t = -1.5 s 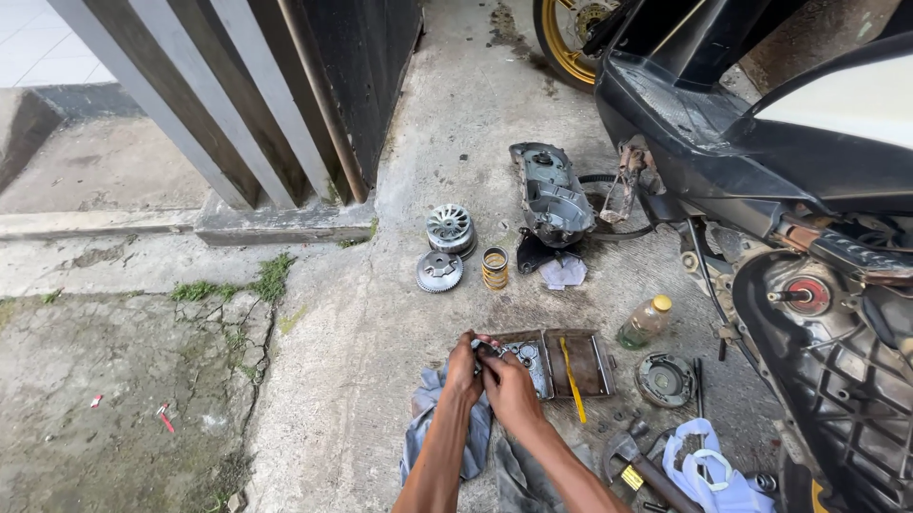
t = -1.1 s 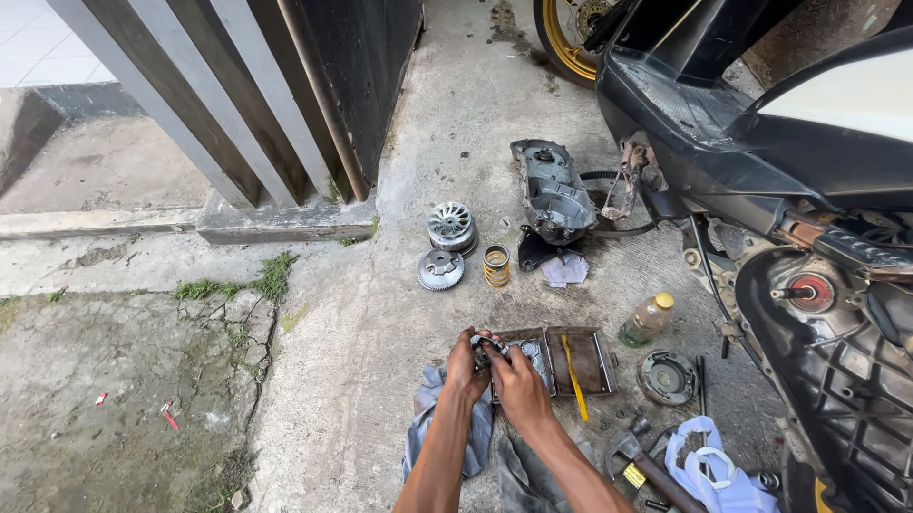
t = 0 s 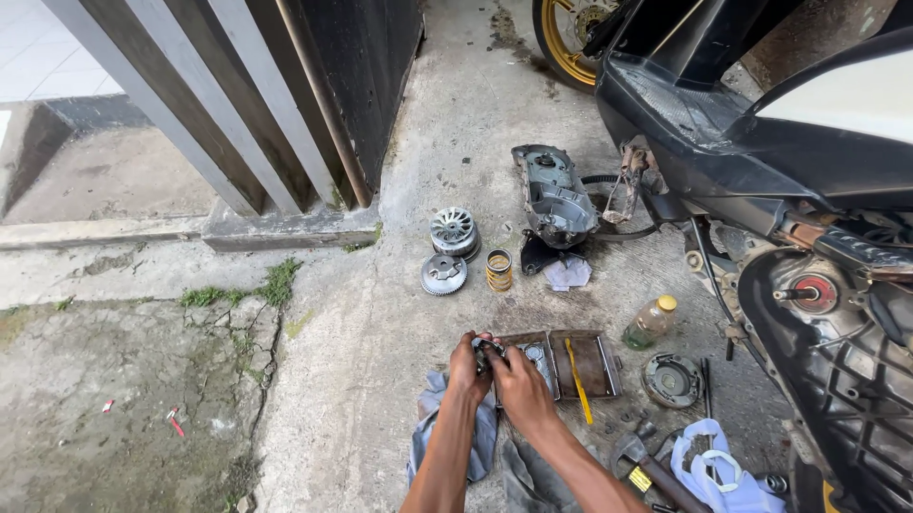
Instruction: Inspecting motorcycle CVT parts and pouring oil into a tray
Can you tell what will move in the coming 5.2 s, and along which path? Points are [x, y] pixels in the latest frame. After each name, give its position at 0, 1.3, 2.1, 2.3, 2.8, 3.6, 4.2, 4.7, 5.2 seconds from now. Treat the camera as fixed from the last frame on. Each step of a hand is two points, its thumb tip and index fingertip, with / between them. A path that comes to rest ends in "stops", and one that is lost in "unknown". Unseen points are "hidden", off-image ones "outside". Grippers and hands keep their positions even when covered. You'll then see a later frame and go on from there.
left hand: [470, 332]/[486, 335] [461, 330]/[487, 337] [450, 334]/[476, 337] [453, 331]/[483, 338] [463, 329]/[493, 340] [465, 337]/[485, 339] [458, 328]/[473, 336] [461, 329]/[487, 325] [480, 328]/[492, 330]
right hand: [498, 368]/[488, 347] [501, 368]/[489, 350] [500, 371]/[490, 349] [503, 374]/[491, 347] [500, 375]/[492, 357] [494, 371]/[483, 346] [485, 374]/[474, 364] [510, 346]/[507, 338] [517, 336]/[511, 326]

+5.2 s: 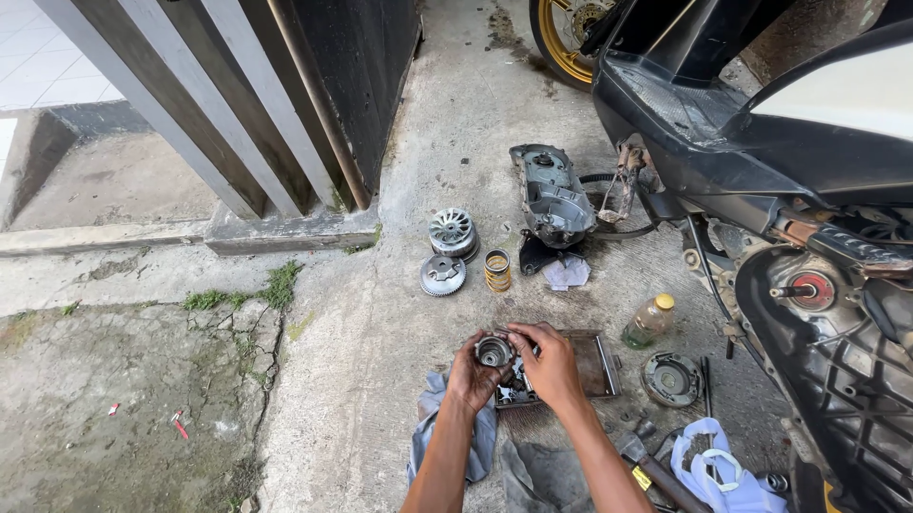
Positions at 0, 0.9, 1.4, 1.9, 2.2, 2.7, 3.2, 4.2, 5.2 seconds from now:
small round metal cup part: [492, 351] [474, 349] [469, 348] [473, 350] [472, 351] [476, 353] [477, 349] [481, 353] [465, 349]
left hand: [477, 330]/[489, 332] [458, 325]/[474, 329] [461, 327]/[468, 330] [448, 325]/[472, 333] [447, 324]/[471, 334] [446, 328]/[476, 336] [446, 326]/[480, 333] [446, 328]/[486, 339] [424, 333]/[463, 334]
right hand: [513, 337]/[507, 328] [490, 370]/[492, 359] [487, 372]/[490, 362] [485, 371]/[490, 370] [485, 371]/[489, 369] [485, 366]/[492, 365] [489, 367]/[491, 358] [483, 372]/[478, 357] [480, 369]/[475, 358]

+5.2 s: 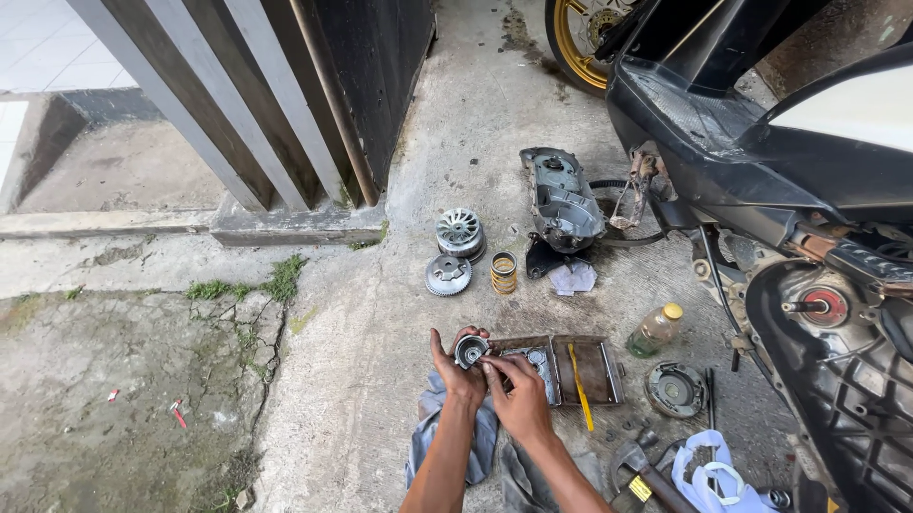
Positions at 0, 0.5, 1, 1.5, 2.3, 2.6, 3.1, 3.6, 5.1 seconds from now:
left hand: [431, 332]/[471, 335] [441, 326]/[480, 336] [442, 333]/[478, 342] [443, 330]/[480, 341] [438, 325]/[476, 334] [436, 329]/[474, 335] [445, 330]/[486, 342] [448, 330]/[488, 343] [446, 337]/[494, 344]

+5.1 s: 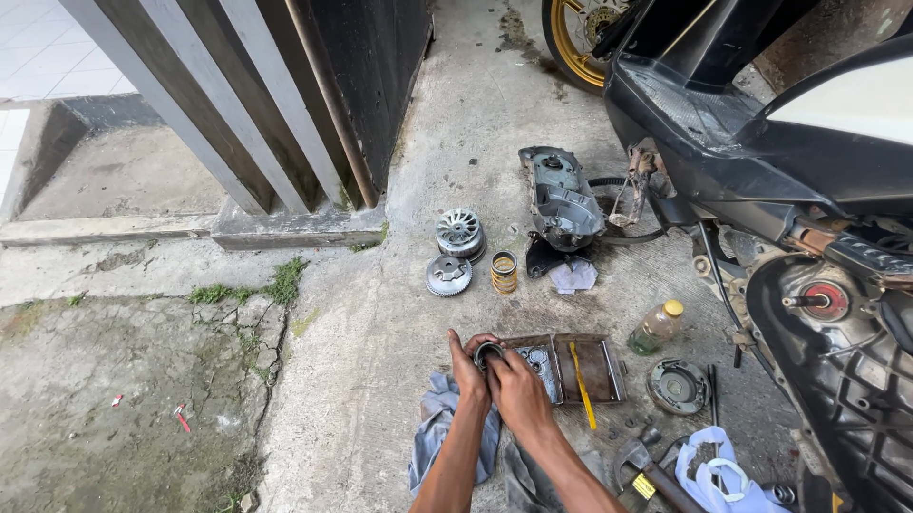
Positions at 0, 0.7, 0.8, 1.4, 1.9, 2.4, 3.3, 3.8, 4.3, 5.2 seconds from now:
small round metal cup part: [488, 355] [515, 359] [514, 360] [526, 360] [559, 343] [561, 348] [566, 356] [552, 349] [557, 347] [555, 341]
clear plastic bottle with yellow cap: [656, 329] [656, 329] [656, 329] [662, 318] [651, 308] [658, 334] [660, 332] [663, 333] [649, 350] [645, 353]
left hand: [446, 335]/[494, 342] [504, 336]/[514, 339] [513, 350]/[514, 346] [529, 358]/[530, 345] [563, 347]/[565, 326] [565, 348]/[565, 336] [565, 348]/[563, 350] [562, 347]/[560, 344] [562, 344]/[546, 332] [562, 343]/[550, 322]
right hand: [494, 373]/[492, 359] [616, 362]/[614, 354] [644, 363]/[641, 349] [646, 322]/[674, 308] [638, 322]/[625, 291] [641, 348]/[628, 318] [649, 337]/[624, 322] [653, 337]/[627, 324] [639, 350]/[618, 329] [631, 352]/[610, 328]

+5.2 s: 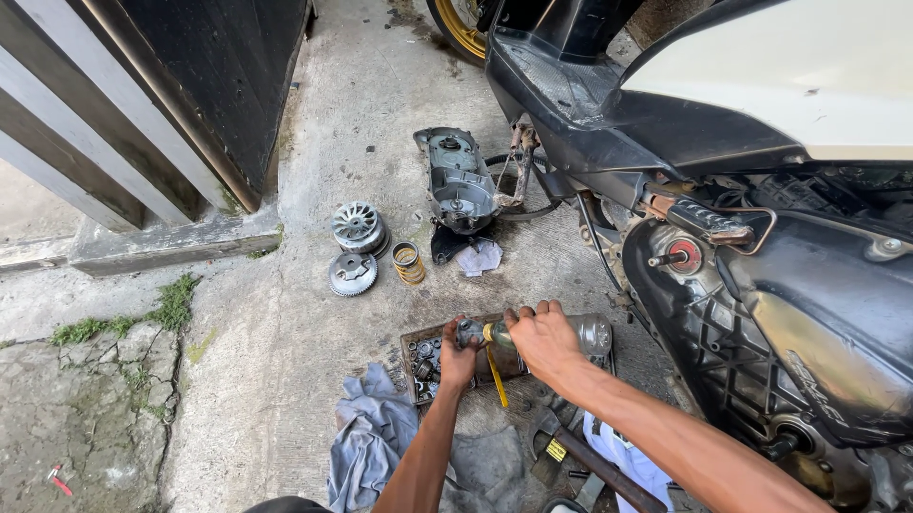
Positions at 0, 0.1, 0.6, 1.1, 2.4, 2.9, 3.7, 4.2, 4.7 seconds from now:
left hand: [474, 335]/[462, 315] [471, 334]/[465, 314] [471, 339]/[460, 306] [478, 338]/[466, 310] [481, 331]/[460, 320] [489, 332]/[460, 323] [473, 327]/[471, 323] [460, 321]/[476, 327] [464, 325]/[477, 334]
right hand: [532, 337]/[512, 315] [533, 336]/[513, 314] [529, 335]/[503, 316] [536, 328]/[516, 315] [544, 329]/[530, 309] [544, 328]/[529, 307] [547, 336]/[526, 315] [540, 331]/[516, 316] [539, 336]/[516, 319]

